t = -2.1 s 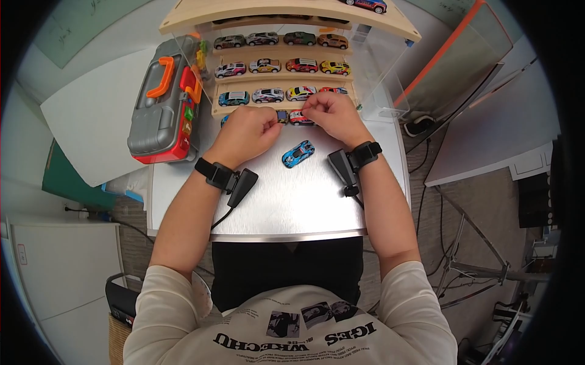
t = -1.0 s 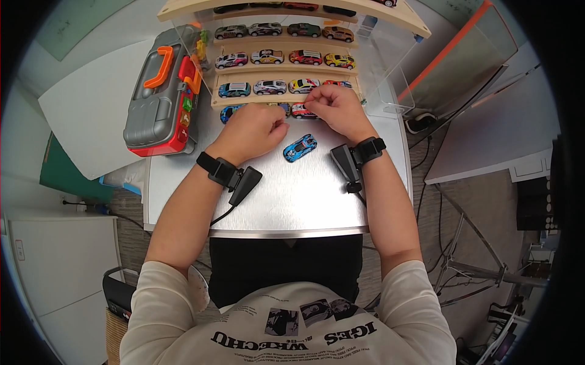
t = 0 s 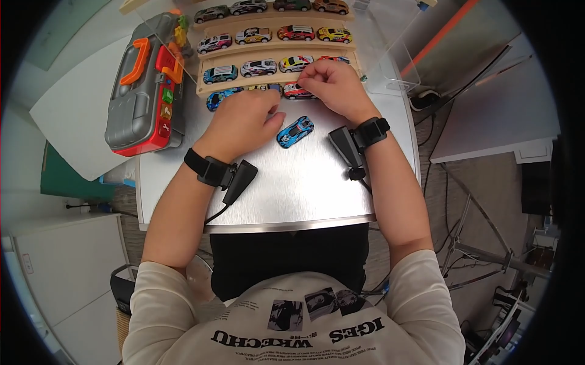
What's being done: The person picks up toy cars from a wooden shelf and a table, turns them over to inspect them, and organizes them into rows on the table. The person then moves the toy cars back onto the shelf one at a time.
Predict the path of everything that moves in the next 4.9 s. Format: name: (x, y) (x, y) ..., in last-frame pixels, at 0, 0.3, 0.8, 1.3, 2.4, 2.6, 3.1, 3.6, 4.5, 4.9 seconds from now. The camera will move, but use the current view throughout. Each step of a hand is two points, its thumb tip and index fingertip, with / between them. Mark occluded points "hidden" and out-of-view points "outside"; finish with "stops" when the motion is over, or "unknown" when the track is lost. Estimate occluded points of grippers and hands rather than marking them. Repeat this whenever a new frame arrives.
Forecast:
olive and tan patterned toy car: (266, 90) (266, 90) (267, 91) (265, 93) (267, 101) (268, 101) (268, 105) stops
red and white toy car: (299, 90) (299, 90) (299, 90) (305, 91) (306, 99) stops
red and blue toy car: (333, 61) (333, 61) (333, 61) (333, 61) (332, 63) (333, 63) (331, 90) (332, 99) stops
yellow and white toy car: (296, 64) (296, 64) (296, 64) (296, 64) (296, 64) (296, 64) (296, 64) (296, 64) (302, 64) (310, 85)
left hand: (281, 115)/(271, 110) (280, 113)/(270, 111) (266, 96)/(260, 81) (263, 102)/(260, 84) (267, 108)/(261, 97) (266, 109)/(262, 98) (266, 114)/(263, 101) stops
right hand: (302, 83)/(303, 82) (302, 83)/(304, 82) (299, 95)/(302, 86) (305, 100)/(310, 86) (334, 71)/(339, 59) (334, 72)/(341, 58) (337, 97)/(348, 92) (318, 71)/(315, 57) (310, 73)/(312, 56) (317, 92)/(316, 77)

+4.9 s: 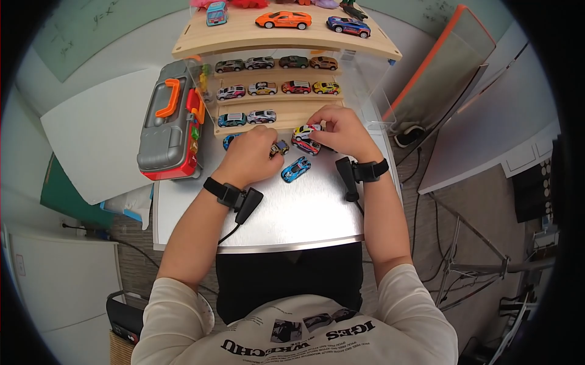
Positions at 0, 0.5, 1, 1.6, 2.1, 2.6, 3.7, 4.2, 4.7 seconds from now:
blue patterned toy car: (230, 141) (230, 141) (230, 141) (230, 141) (230, 141) (230, 141) hidden (244, 142) (258, 146)
yellow and white toy car: (307, 131) (317, 144) (338, 131) (338, 137) (336, 135) (335, 136) hidden hidden hidden
left hand: (275, 155)/(270, 145) (274, 149)/(271, 137) (277, 146)/(276, 134) (278, 155)/(282, 142) (277, 155)/(287, 144) (277, 150)/(287, 138) (255, 128)/(255, 123) (251, 152)/(244, 138) (270, 157)/(260, 140)
right hand: (313, 136)/(312, 125) (325, 148)/(320, 138) (350, 133)/(349, 127) (350, 140)/(350, 135) (347, 140)/(348, 135) (345, 138)/(345, 132) (332, 113)/(333, 114) (332, 116)/(332, 118) (331, 114)/(330, 118)

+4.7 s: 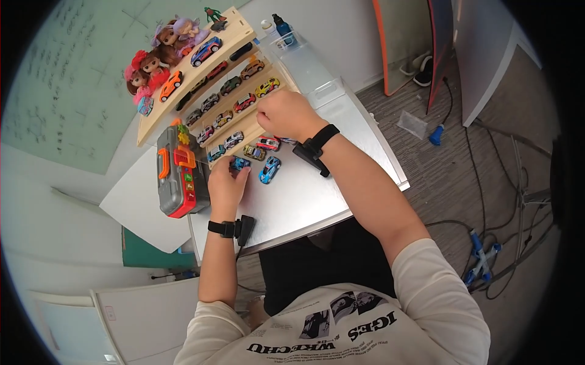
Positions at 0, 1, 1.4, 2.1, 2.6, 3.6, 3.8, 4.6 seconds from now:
light blue toy sports car: (270, 170) (270, 170) (233, 190) (232, 171) stops
white and silver toy car: (234, 140) (234, 140) (234, 140) (234, 140) (234, 140) (246, 177) (236, 204) (217, 175)
left hand: (246, 169)/(233, 160) (277, 184)/(265, 168) (228, 197)/(226, 185) (227, 179)/(217, 168) (230, 178)/(215, 164) (243, 186)/(244, 171) (234, 213)/(234, 199) (219, 183)/(214, 180)
right hand: (263, 113)/(269, 115) (259, 115)/(263, 118) (258, 111)/(263, 113) (267, 104)/(270, 103) (262, 104)/(265, 102) (254, 103)/(262, 110) (253, 105)/(259, 111) (246, 119)/(248, 120)

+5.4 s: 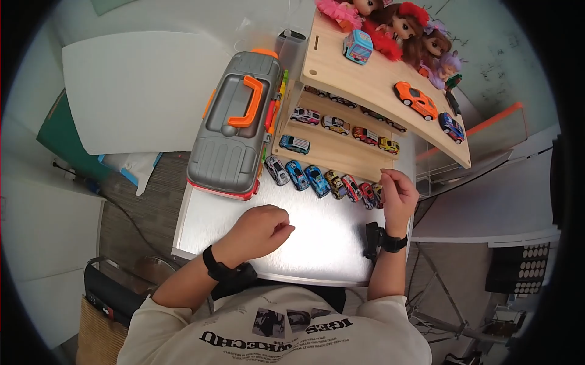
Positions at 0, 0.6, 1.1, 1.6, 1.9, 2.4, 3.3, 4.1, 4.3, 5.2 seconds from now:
teal toy SUV with white roof: (294, 144) (295, 142) (289, 218) (286, 224) stops
tan and white toy car: (335, 125) (335, 125) (335, 125) (335, 125) (335, 125) (306, 234) stops
red toy SUV with white roof: (366, 136) (366, 136) (366, 136) (366, 136) (366, 136) (366, 136) (334, 230) (327, 230) stops
yellow toy car: (388, 145) (388, 145) (388, 145) (388, 145) (388, 145) (388, 145) (388, 145) (385, 147) (379, 175) (349, 244)
left hand: (291, 231)/(284, 228) (288, 222)/(279, 223) (277, 217)/(282, 211) (290, 229)/(289, 215) (294, 242)/(291, 218) (292, 245)/(292, 221) (292, 244)/(292, 221) (292, 238)/(292, 219) (291, 237)/(293, 219) (325, 161)/(330, 143)
right hand: (384, 176)/(384, 174) (305, 151)/(310, 147) (288, 235)/(299, 227) (348, 148)/(351, 135) (340, 136)/(344, 129) (306, 238)/(322, 236) (333, 238)/(341, 233) (393, 157)/(394, 151) (388, 189)/(389, 184) (365, 266)/(373, 255)

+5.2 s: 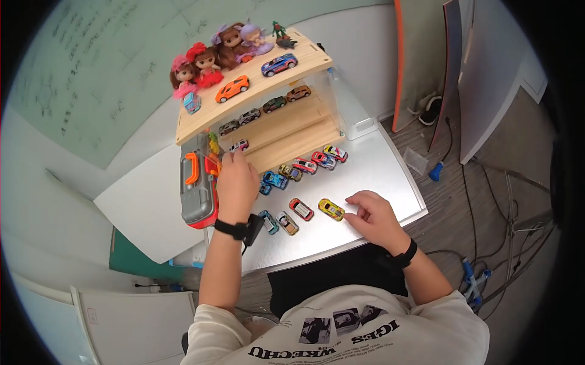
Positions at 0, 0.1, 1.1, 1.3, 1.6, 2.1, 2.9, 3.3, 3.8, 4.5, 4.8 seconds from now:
white and pink toy car: (239, 147) (236, 144) (351, 196) (344, 194) stops
gray-green camouflage toy car: (229, 128) (229, 128) (229, 128) (229, 128) (231, 128) (235, 128) (242, 231) (239, 232) (241, 232) (245, 230) (247, 233)
gray and white camouflage toy car: (250, 117) (250, 117) (250, 117) (250, 117) (250, 117) (250, 117) (250, 117) (247, 118) (293, 149) (363, 175) (362, 176)
left hand: (246, 165)/(240, 153) (244, 153)/(241, 146) (348, 201)/(352, 190) (334, 182)/(334, 166) (237, 133)/(235, 128) (238, 141)/(235, 132) (254, 246)/(250, 231) (250, 247)/(247, 233) (252, 246)/(249, 233) (255, 245)/(253, 232) (255, 243)/(250, 228)
right hand: (349, 217)/(351, 202) (350, 218)/(352, 205) (372, 197)/(369, 186) (370, 201)/(367, 191) (369, 202)/(366, 195) (369, 203)/(366, 199) (303, 175)/(294, 157) (247, 127)/(244, 113) (288, 159)/(293, 147) (363, 185)/(365, 173) (364, 186)/(363, 172)

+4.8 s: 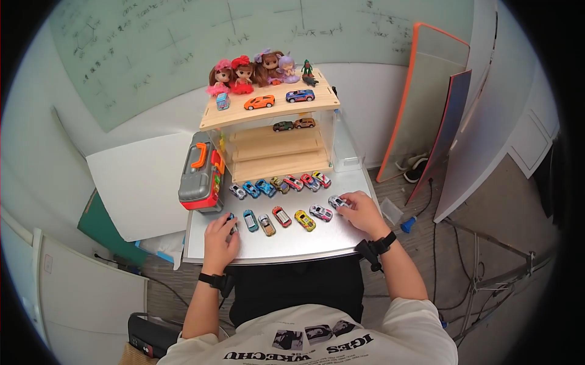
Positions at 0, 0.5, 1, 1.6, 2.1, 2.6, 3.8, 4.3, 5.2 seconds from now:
gray-green camouflage toy car: (231, 224) (227, 224) (218, 225) (220, 223) (223, 222) (221, 224) (229, 218) (234, 205) (235, 200)
dark green toy car: (283, 126) (283, 126) (283, 126) (295, 157) (348, 191) stops
orange-brown toy car: (304, 122) (304, 122) (304, 122) (304, 122) (304, 122) (303, 125) (346, 221) stops
left hand: (235, 234)/(235, 220) (234, 234)/(229, 217) (231, 235)/(225, 219) (231, 235)/(224, 217) (232, 235)/(226, 217) (231, 235)/(225, 219) (231, 232)/(227, 216) (235, 216)/(233, 204) (252, 220)/(252, 210)
right hand: (339, 209)/(341, 199) (336, 202)/(341, 200) (294, 145)/(291, 129) (294, 162)/(298, 156) (326, 173)/(334, 166) (308, 126)/(307, 121) (352, 226)/(352, 216) stops

